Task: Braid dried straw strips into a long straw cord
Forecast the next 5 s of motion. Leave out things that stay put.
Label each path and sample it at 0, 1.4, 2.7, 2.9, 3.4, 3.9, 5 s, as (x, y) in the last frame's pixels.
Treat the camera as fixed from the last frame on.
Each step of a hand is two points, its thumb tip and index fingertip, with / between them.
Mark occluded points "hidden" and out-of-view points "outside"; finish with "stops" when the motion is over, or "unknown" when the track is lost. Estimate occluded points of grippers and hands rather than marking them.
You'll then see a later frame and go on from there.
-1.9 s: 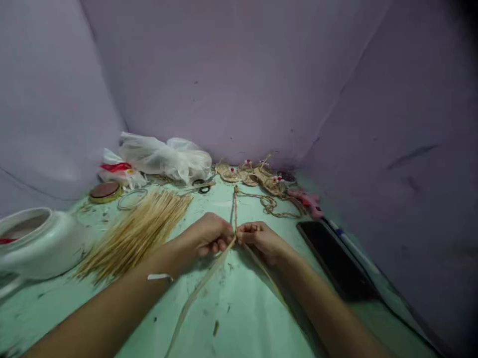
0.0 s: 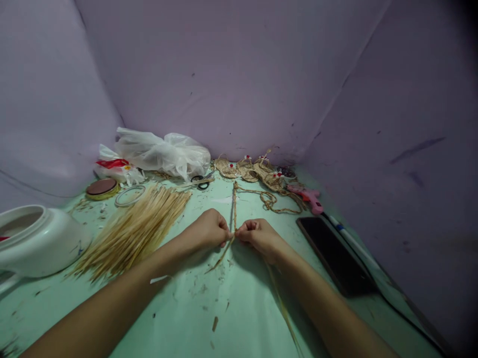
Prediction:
left hand: (227, 238)/(227, 244) (237, 243)/(234, 241) (237, 241)/(233, 241) (237, 239)/(236, 240) (227, 242)/(228, 246) (214, 235)/(213, 239) (175, 202)/(172, 203)
right hand: (238, 236)/(239, 238) (245, 244)/(244, 252) (292, 242)/(283, 231) (235, 240)/(231, 226) (235, 239)/(238, 242) (232, 236)/(237, 242) (232, 236)/(237, 241)

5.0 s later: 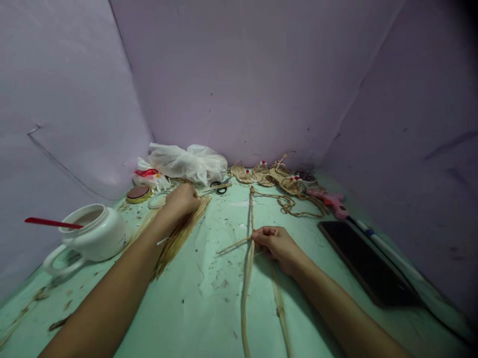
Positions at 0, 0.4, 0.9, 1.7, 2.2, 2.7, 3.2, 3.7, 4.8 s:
wide dried straw strip: hidden hidden (188, 227) (219, 250) (222, 257) (234, 274) (237, 269) (241, 271) (247, 309)
left hand: (198, 204)/(196, 204) (197, 201)/(195, 203) (215, 215)/(216, 216) (248, 239)/(247, 241) (247, 241)/(245, 240) (261, 239)/(249, 242) (267, 237)/(251, 242) (257, 240)/(255, 241) (257, 240)/(253, 243)
right hand: (251, 235)/(256, 241) (252, 235)/(255, 241) (252, 235)/(256, 241) (251, 235)/(255, 239) (252, 236)/(255, 239) (255, 238)/(258, 238) (256, 236)/(258, 240) (256, 237)/(256, 237) (257, 247)/(257, 252)

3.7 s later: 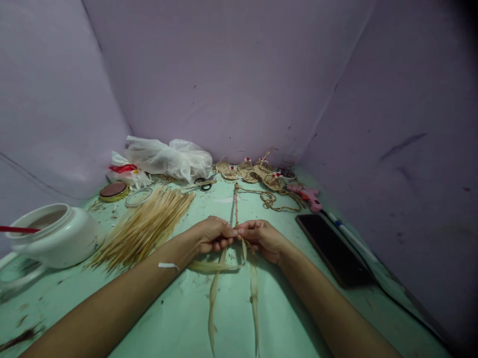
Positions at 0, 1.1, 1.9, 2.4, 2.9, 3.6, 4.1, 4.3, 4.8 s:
wide dried straw strip: (223, 266) (228, 304) (237, 304) (274, 314) (270, 305) (283, 295) (222, 294) (205, 294) (199, 303)
left hand: (238, 236)/(236, 237) (238, 235)/(234, 239) (233, 235)/(231, 237) (224, 238)/(224, 242) unknown
right hand: (238, 233)/(238, 232) (239, 243)/(238, 247) (236, 236)/(235, 234) (235, 237)/(234, 239) (237, 234)/(237, 235) (239, 238)/(240, 245) (231, 252)/(231, 259) (235, 240)/(239, 249) (235, 240)/(241, 245)

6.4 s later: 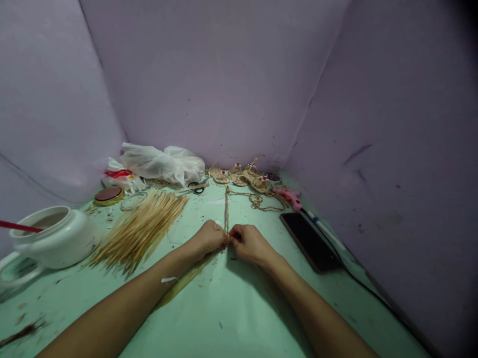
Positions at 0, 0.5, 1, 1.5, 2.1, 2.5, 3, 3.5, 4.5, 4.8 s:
wide dried straw strip: (187, 278) (186, 281) (183, 284) (171, 290) (261, 302) (262, 302) (254, 311) (245, 312) (263, 306) (264, 304)
left hand: (225, 243)/(222, 243) (227, 241)/(223, 244) (229, 239)/(223, 243) (221, 248)/(219, 255) (225, 234)/(227, 240) (227, 242)/(223, 246) (228, 246)/(225, 247) (227, 245)/(224, 247) (224, 255)/(223, 256) (228, 244)/(224, 251)
right hand: (234, 240)/(229, 243) (231, 247)/(228, 254) (234, 229)/(232, 234) (227, 240)/(231, 244) (226, 239)/(230, 243) (228, 240)/(229, 243) (232, 246)/(235, 254) (230, 252)/(229, 259) (228, 246)/(229, 249) (227, 243)/(230, 247)

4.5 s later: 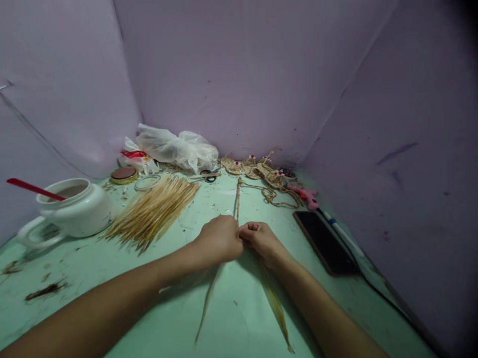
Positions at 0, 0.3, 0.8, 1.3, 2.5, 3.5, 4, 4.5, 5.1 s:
wide dried straw strip: (273, 298) (275, 297) (270, 279) (275, 281) hidden (267, 277) (290, 273) (205, 281) (199, 314)
left hand: (235, 244)/(234, 246) (241, 233)/(236, 241) (237, 229)/(240, 239) (236, 228)/(240, 235) (237, 236)/(234, 238) (236, 236)/(235, 236) (237, 236)/(235, 237) (235, 235)/(235, 238) (242, 259)/(239, 261)
right hand: (239, 236)/(240, 239) (239, 233)/(241, 237) (237, 229)/(242, 236) (239, 227)/(244, 235) (236, 238)/(238, 239) (242, 234)/(246, 241) (235, 244)/(234, 251) (236, 234)/(240, 241) (236, 237)/(236, 237)

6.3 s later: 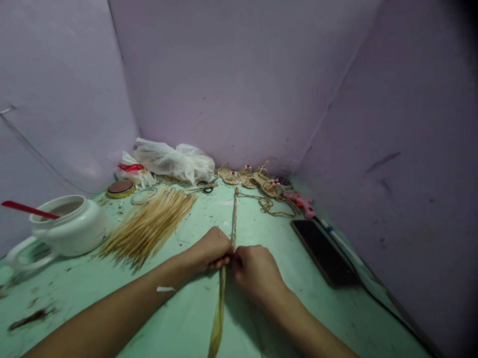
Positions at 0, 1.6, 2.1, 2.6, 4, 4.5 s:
wide dried straw strip: (219, 313) (277, 304) hidden hidden hidden hidden
left hand: (232, 255)/(230, 260) (234, 239)/(234, 249) (233, 257)/(231, 261) unknown
right hand: (235, 261)/(234, 268) (231, 249)/(236, 255) (238, 254)/(236, 257) (238, 268)/(237, 272) (233, 253)/(234, 254) (232, 251)/(236, 257)

